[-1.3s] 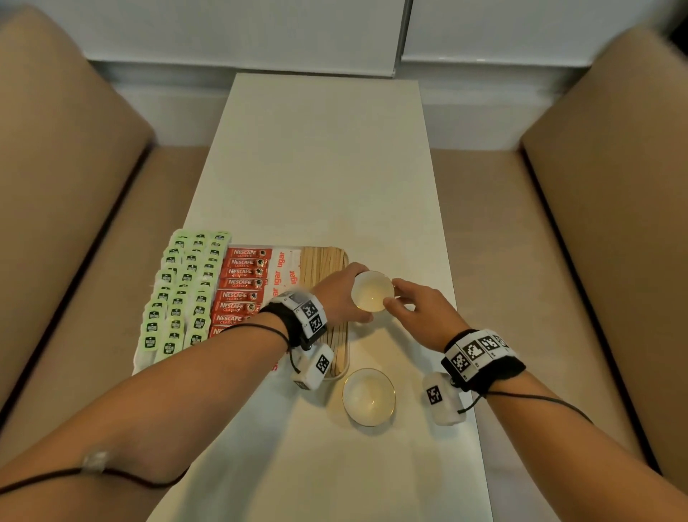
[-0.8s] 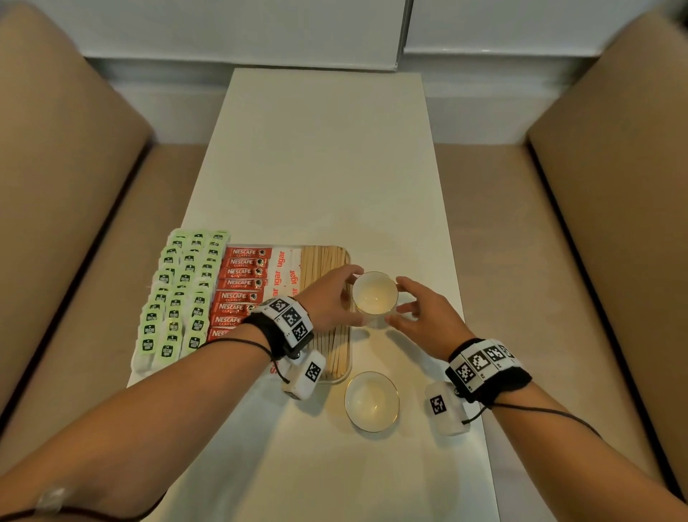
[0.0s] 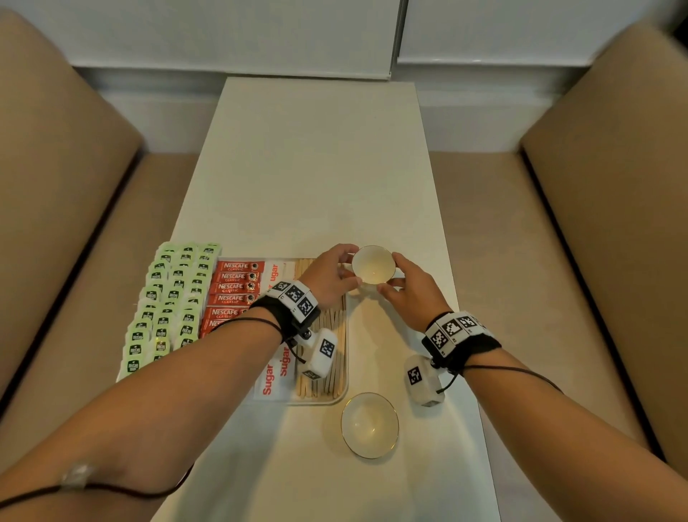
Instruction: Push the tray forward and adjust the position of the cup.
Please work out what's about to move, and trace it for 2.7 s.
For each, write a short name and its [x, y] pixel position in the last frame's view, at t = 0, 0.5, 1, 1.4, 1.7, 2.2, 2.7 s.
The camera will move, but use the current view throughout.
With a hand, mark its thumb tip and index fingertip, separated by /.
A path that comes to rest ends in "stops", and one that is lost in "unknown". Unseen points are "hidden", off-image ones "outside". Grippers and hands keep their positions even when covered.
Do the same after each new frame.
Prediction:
small white cup: [370, 425] [370, 425] [370, 425] [370, 425] [369, 424] [376, 340] [376, 319]
left hand: [358, 281]/[358, 250] [358, 276]/[348, 245] [346, 366]/[346, 332] [349, 458]/[347, 384] [357, 452]/[354, 397] [365, 363]/[361, 316] [365, 341]/[367, 302]
right hand: [380, 284]/[383, 256] [392, 290]/[399, 252] [393, 371]/[385, 335] [380, 466]/[390, 395] [385, 453]/[387, 399] [384, 367]/[388, 328] [384, 342]/[382, 310]

